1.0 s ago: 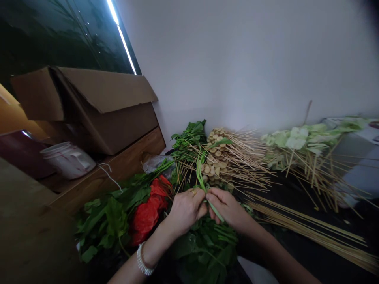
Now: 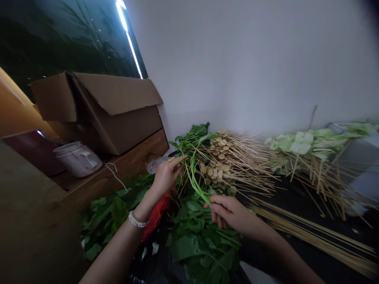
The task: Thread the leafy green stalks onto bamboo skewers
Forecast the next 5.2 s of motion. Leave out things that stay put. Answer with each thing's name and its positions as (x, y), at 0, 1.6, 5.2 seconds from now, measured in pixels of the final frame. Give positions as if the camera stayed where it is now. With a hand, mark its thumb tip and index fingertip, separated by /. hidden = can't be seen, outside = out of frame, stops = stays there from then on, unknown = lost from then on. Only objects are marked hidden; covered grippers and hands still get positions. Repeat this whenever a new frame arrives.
leafy green stalk: (192, 172) (196, 214) (196, 214)
small green leaf sprig: (176, 150) (126, 244) (143, 238)
left hand: (183, 166)/(187, 158) (133, 205)/(137, 209) (152, 203)/(150, 205)

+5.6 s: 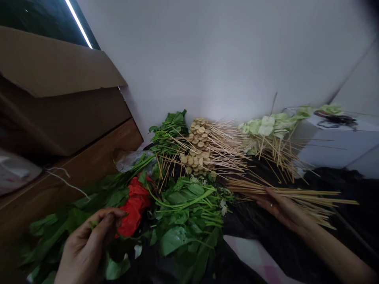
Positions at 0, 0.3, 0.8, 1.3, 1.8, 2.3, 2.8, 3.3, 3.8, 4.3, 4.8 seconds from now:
leafy green stalk: (178, 206) (178, 206) (178, 206) (176, 208) (186, 170) (195, 162) (196, 157) (191, 160) (205, 156) (198, 164) (196, 165)
small green leaf sprig: (117, 255) (117, 256) (116, 252) (117, 227) (118, 239) (125, 196) (147, 194) (154, 188) (150, 178) hidden hidden
bunch of tan bamboo skewers: (287, 195) (271, 193) hidden hidden hidden hidden hidden hidden hidden hidden hidden
right hand: (261, 189)/(258, 190) (265, 203)/(259, 193) (266, 197)/(255, 179) (199, 205)/(193, 206) (208, 180)/(202, 178) (218, 175)/(215, 176) (218, 167)/(214, 167) (211, 171)/(209, 172) (211, 167)/(208, 170) (203, 176)/(203, 178) (201, 180)/(201, 182)

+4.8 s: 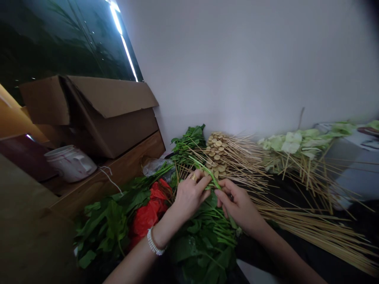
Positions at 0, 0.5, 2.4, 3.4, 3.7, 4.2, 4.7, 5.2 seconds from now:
leafy green stalk: (211, 176) (201, 170) (178, 193) (184, 202) (192, 205) (195, 211) (193, 193) (191, 191)
left hand: (208, 186)/(211, 181) (184, 167)/(187, 173) (171, 200)/(176, 202) (170, 210)/(174, 214) (181, 213)/(183, 215) (193, 211)/(193, 212) (194, 196)/(192, 201) (196, 192)/(192, 198)

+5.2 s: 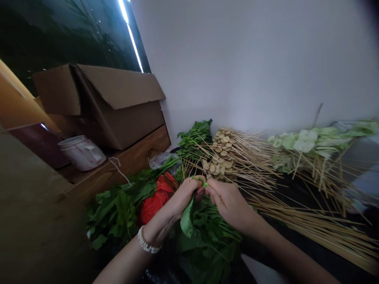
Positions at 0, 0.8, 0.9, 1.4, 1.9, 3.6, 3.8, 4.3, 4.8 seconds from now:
leafy green stalk: (200, 185) (203, 188) (205, 189) (196, 191) (203, 204) hidden hidden hidden hidden
right hand: (208, 188)/(214, 200) (215, 189)/(215, 196) (219, 191)/(216, 193) (215, 178)/(212, 186) (229, 172)/(221, 172) (202, 206)/(200, 199) (202, 207)/(201, 200) (215, 190)/(210, 184) (212, 190)/(209, 185)

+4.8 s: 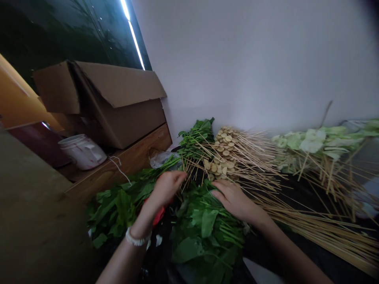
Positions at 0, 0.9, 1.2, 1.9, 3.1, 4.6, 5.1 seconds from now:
leafy green stalk: hidden (159, 165) (145, 167) (190, 159) (195, 170) (175, 175) (175, 175)
left hand: (186, 174)/(189, 178) (171, 156)/(169, 154) (141, 127)/(143, 127) (205, 193)/(217, 185) (172, 177)/(177, 171) (169, 184)/(172, 179) (169, 185)/(172, 181)
right hand: (214, 191)/(210, 185) (215, 198)/(210, 195) (216, 197)/(210, 192) (210, 200)/(206, 176) (230, 171)/(227, 172) unknown

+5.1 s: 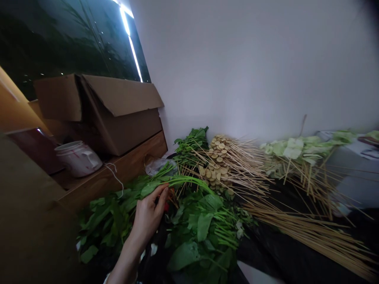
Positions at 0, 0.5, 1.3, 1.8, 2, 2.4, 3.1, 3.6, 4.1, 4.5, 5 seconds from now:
leafy green stalk: (173, 181) (172, 178) (174, 179) (173, 179) (172, 179) (170, 179) (209, 185) (209, 176) (209, 176) (207, 177) (213, 174)
bunch of pale bamboo skewers: hidden (313, 173) (283, 211) (294, 198) (301, 221) (303, 224) (312, 236) stops
left hand: (167, 190)/(170, 186) (162, 191)/(162, 186) stops

